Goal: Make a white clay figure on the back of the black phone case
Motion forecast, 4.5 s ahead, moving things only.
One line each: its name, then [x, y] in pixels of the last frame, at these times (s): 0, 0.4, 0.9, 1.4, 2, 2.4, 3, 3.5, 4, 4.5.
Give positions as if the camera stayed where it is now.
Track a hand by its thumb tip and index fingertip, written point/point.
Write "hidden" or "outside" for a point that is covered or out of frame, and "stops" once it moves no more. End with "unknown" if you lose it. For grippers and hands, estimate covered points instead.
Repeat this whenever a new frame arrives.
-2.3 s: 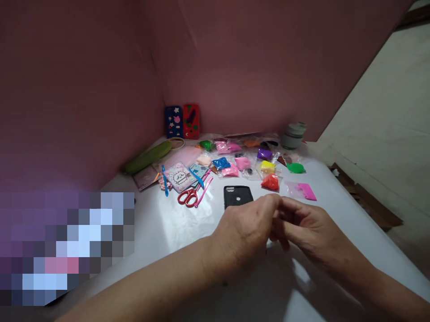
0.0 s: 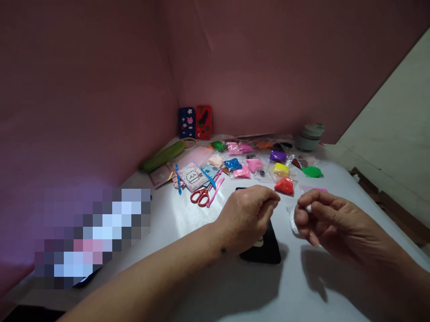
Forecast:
small white clay ball: [309, 208] [304, 206] [307, 214] [310, 214] [315, 215] [309, 207] [314, 210] [310, 212] [310, 210] [305, 208]
left hand: [274, 203]/[280, 205] [274, 202]/[278, 206] [275, 203]/[279, 207] [275, 204]/[280, 208] [275, 203]/[279, 207] [273, 202]/[278, 206] [273, 203]/[278, 206] [274, 204]/[279, 206] [267, 190]/[269, 202] [264, 182]/[261, 202]
right hand: [309, 201]/[303, 204] [307, 198]/[294, 199] [305, 209]/[303, 211] [307, 209]/[308, 213] [313, 210]/[311, 216] [310, 202]/[297, 205] [311, 205]/[300, 209] [309, 203]/[299, 207] [312, 204]/[299, 205] [308, 203]/[295, 204]

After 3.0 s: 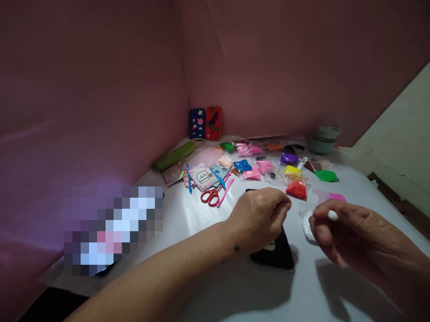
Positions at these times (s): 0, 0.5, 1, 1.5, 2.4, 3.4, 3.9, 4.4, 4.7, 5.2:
small white clay ball: [333, 216] [329, 217] [328, 215] [322, 213] [315, 217] [318, 217] [315, 216] [315, 214] [317, 210] [326, 203]
left hand: [287, 206]/[292, 209] [289, 207]/[293, 209] [281, 193]/[283, 205] [278, 184]/[274, 204] [282, 193]/[278, 211] [283, 194]/[278, 213] [282, 193]/[277, 213] [282, 186]/[279, 206] [251, 160]/[254, 176] [320, 224]/[312, 234]
right hand: [330, 210]/[316, 214] [328, 208]/[316, 211] [331, 209]/[316, 210] [326, 208]/[312, 208] [316, 214]/[307, 207] [320, 215]/[311, 208] [314, 216]/[307, 207] [314, 214]/[307, 204] [320, 210]/[311, 204] [322, 207]/[321, 196]

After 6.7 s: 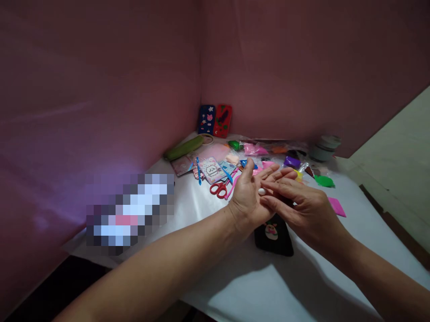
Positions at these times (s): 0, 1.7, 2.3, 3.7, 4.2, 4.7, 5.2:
small white clay ball: [262, 191] hidden [264, 191] [267, 194] [250, 175] [261, 195] hidden
right hand: [264, 195]/[255, 187] [259, 154]/[251, 139] [284, 224]/[282, 186] [275, 227]/[275, 191] unknown

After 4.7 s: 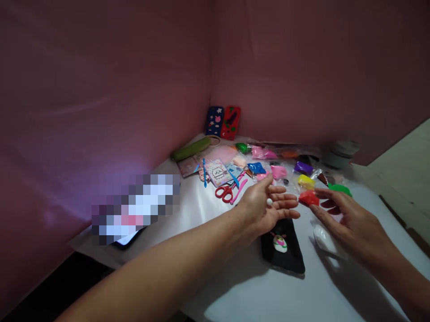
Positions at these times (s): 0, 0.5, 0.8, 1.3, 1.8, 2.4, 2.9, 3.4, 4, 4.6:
small plastic bag of white clay: [323, 238] [323, 238] [324, 230] [319, 222] [331, 213] [336, 214] [326, 213] [325, 216] [335, 216] [342, 221]
left hand: [269, 176]/[286, 187] [278, 180]/[285, 187] [281, 187]/[288, 190] [298, 203]/[299, 207] [316, 208]/[306, 213] [320, 206]/[306, 213] [314, 214]/[308, 223] [328, 219]/[318, 227] [340, 231]/[323, 241] [338, 225]/[326, 237]
right hand: [313, 203]/[313, 192] [323, 236]/[321, 218] [322, 237]/[316, 224] [318, 220]/[324, 219] [315, 221]/[310, 184] [313, 215]/[313, 191] [313, 219]/[309, 192] [326, 226]/[329, 204] [336, 228]/[331, 234] [340, 227]/[346, 243]

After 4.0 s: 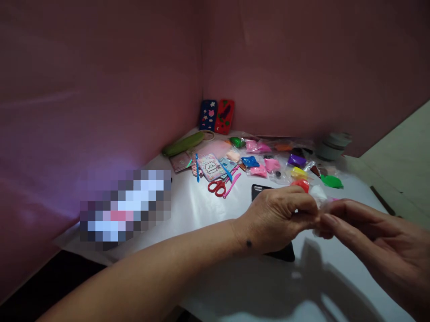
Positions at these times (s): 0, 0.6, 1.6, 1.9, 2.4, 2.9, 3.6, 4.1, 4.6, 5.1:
small plastic bag of white clay: [319, 204] [323, 209] [313, 206] [312, 208] [317, 208] [316, 214] [316, 215] [311, 206] [310, 223] [326, 235]
left hand: [326, 220]/[309, 230] [325, 214]/[313, 226] [293, 200]/[308, 204] [300, 209]/[305, 213] [310, 213]/[306, 212] [313, 212]/[314, 213] [312, 213]/[315, 215] [307, 202]/[299, 201] [289, 201]/[300, 201] [298, 208]/[296, 213]
right hand: [323, 217]/[318, 224] [327, 217]/[332, 232] [300, 216]/[297, 179] [302, 218]/[298, 179] [305, 218]/[295, 182] [301, 222]/[284, 203] [303, 221]/[284, 206] [303, 217]/[289, 201] [306, 208]/[303, 217] [305, 211]/[298, 213]

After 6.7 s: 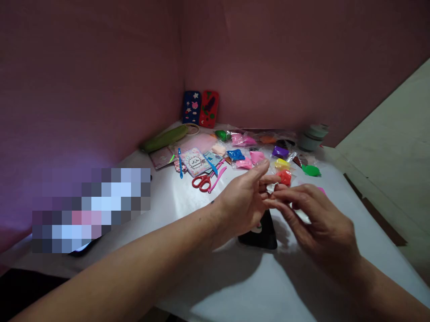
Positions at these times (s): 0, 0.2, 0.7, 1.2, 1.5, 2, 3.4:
small white clay ball: hidden [276, 191] [282, 192] [285, 195] [296, 189] hidden hidden
left hand: [267, 160]/[286, 180] [281, 163]/[304, 189] [288, 167]/[300, 179] [292, 178]/[285, 167] [285, 175]/[280, 173] [301, 200]/[301, 199] [283, 169]/[274, 186]
right hand: [278, 202]/[269, 196] [285, 194]/[276, 186] [286, 200]/[281, 191] [289, 191]/[286, 185] [298, 182]/[295, 180] [289, 195]/[285, 183] [300, 189]/[293, 179]

